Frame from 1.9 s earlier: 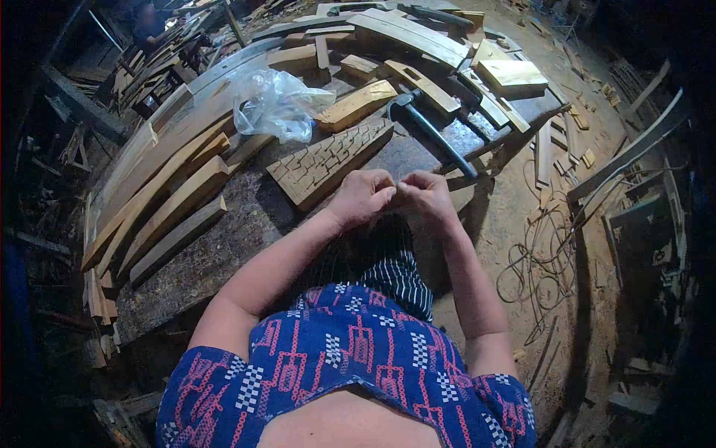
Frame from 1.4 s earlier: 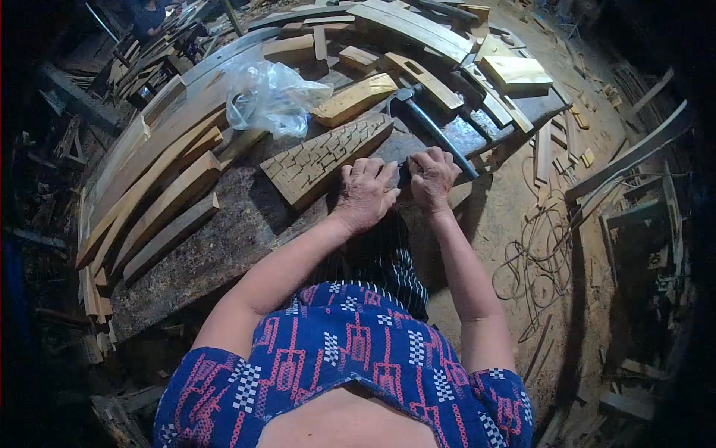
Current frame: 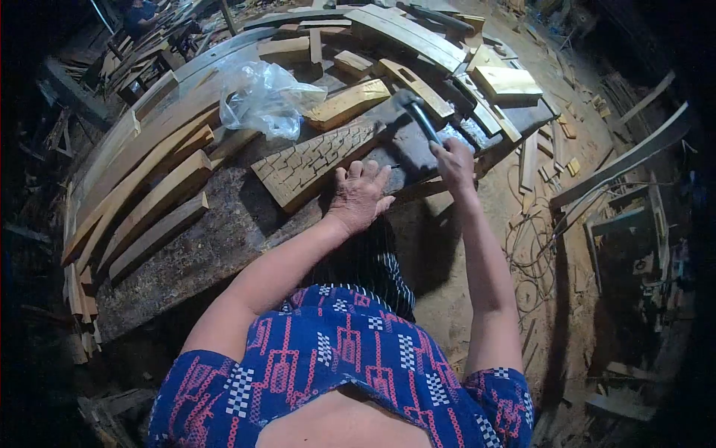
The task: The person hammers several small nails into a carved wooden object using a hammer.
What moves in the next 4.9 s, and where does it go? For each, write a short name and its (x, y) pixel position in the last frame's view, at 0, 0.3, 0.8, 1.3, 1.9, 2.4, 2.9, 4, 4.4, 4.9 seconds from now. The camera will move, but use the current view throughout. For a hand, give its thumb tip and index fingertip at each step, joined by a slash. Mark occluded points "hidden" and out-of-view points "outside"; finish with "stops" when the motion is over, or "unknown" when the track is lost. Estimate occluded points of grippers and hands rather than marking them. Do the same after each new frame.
claw hammer with dark handle: (423, 121) (455, 150) (419, 166) (418, 165) (417, 157) (415, 155) (409, 166) (413, 163) (409, 167) (444, 165)
right hand: (430, 144)/(441, 150) (446, 168)/(446, 158) (418, 174)/(421, 159) (418, 174)/(423, 154) (416, 179)/(418, 149) (417, 175)/(418, 148) (415, 177)/(415, 157) (415, 176)/(414, 157) (418, 184)/(416, 161) (451, 178)/(449, 153)

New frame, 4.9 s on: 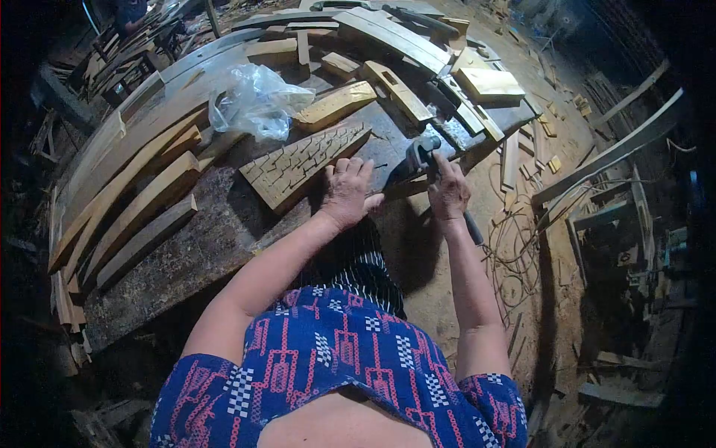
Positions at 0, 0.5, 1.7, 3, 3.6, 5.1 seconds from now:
claw hammer with dark handle: (430, 165) (430, 168) (426, 167) (428, 164) (432, 164) (398, 191)
left hand: (379, 195)/(372, 163) (388, 190)/(383, 167) (384, 165)/(376, 160) (261, 174)/(261, 175) (267, 176)/(265, 172) (264, 180)/(261, 177)
right hand: (436, 177)/(435, 153) (438, 185)/(434, 161) (433, 188)/(433, 160) (434, 180)/(433, 157) (434, 186)/(431, 160) (391, 201)/(395, 185)

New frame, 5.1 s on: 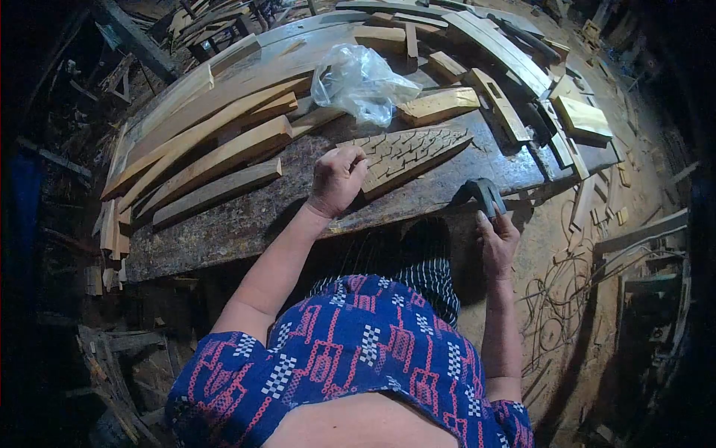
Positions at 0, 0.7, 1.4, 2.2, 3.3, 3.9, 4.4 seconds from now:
claw hammer with dark handle: (488, 206) (481, 207) (480, 207) (403, 143) (397, 140) (403, 111) (404, 119)
left hand: (364, 161)/(361, 158) (364, 162)/(363, 159) (367, 166)/(365, 164) (367, 170)/(348, 127) (373, 175)/(364, 159) (373, 174)/(369, 169) (378, 186)/(348, 148)
right hand: (480, 214)/(487, 199) (475, 216)/(480, 199) (474, 215)/(478, 200) (399, 158)/(401, 146) (396, 152)/(394, 137) (397, 128)/(397, 110) (401, 135)/(404, 115)

